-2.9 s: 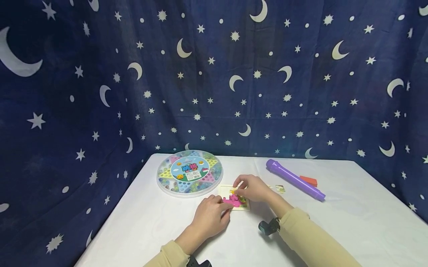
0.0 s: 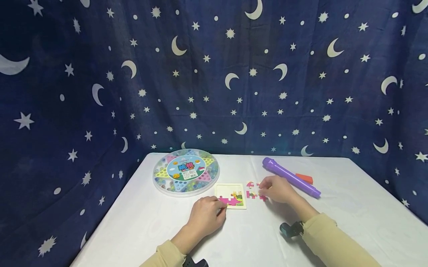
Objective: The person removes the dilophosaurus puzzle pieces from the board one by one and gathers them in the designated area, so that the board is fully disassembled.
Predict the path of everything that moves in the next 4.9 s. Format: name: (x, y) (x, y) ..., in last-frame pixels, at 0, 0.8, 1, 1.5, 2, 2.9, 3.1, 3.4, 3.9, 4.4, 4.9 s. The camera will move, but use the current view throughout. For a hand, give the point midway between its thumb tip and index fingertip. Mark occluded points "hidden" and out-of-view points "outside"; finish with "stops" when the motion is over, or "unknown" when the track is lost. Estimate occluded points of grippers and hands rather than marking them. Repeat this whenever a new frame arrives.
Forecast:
yellow and green puzzle piece: (237, 195) (237, 195) (237, 195) (237, 196) (237, 195) (236, 194) (237, 193) (239, 193) (250, 192) (260, 194) (275, 196)
right hand: (262, 193) (242, 194) (239, 194) (239, 196) (239, 195) (240, 197) (241, 195) (244, 193) (255, 195) (266, 195) (280, 195)

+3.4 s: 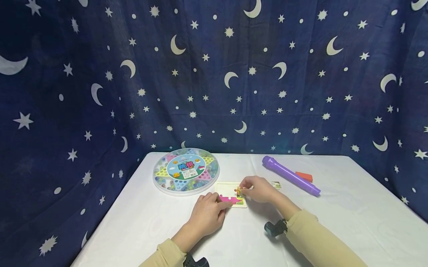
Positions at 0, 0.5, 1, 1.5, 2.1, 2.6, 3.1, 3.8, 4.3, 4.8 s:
yellow and green puzzle piece: (239, 191) (250, 191) (260, 193) (275, 195) (280, 196) stops
left hand: (230, 208) (226, 208) (226, 209) (225, 208) (225, 209) (224, 209) (218, 209) (217, 203) stops
right hand: (244, 192) (254, 193) (266, 194) (280, 193) (286, 196) (276, 193) (239, 192) (226, 200) (226, 199) (224, 197)

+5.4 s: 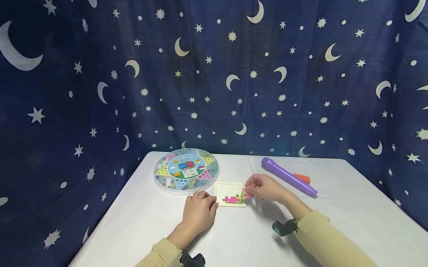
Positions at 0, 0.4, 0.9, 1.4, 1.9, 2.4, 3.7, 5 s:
pink and green corner puzzle piece: (245, 194) (253, 206) (252, 207) hidden hidden hidden (253, 208) (253, 208)
pink edge puzzle piece: (231, 200) (231, 200) (231, 200) (229, 200) (230, 200) (230, 200) (251, 198) (265, 207)
right hand: (248, 190) (255, 204) (253, 205) (237, 203) (234, 203) (235, 202) (257, 199) (264, 206)

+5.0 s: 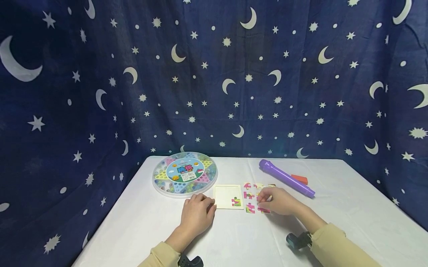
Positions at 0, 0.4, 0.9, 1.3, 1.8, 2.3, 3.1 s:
green corner puzzle piece with pink patch: (236, 202) (236, 202) (236, 202) (237, 202) (242, 203) (254, 203) (273, 206)
right hand: (261, 207) (239, 204) (237, 204) (238, 201) (243, 197) (255, 199) (274, 202)

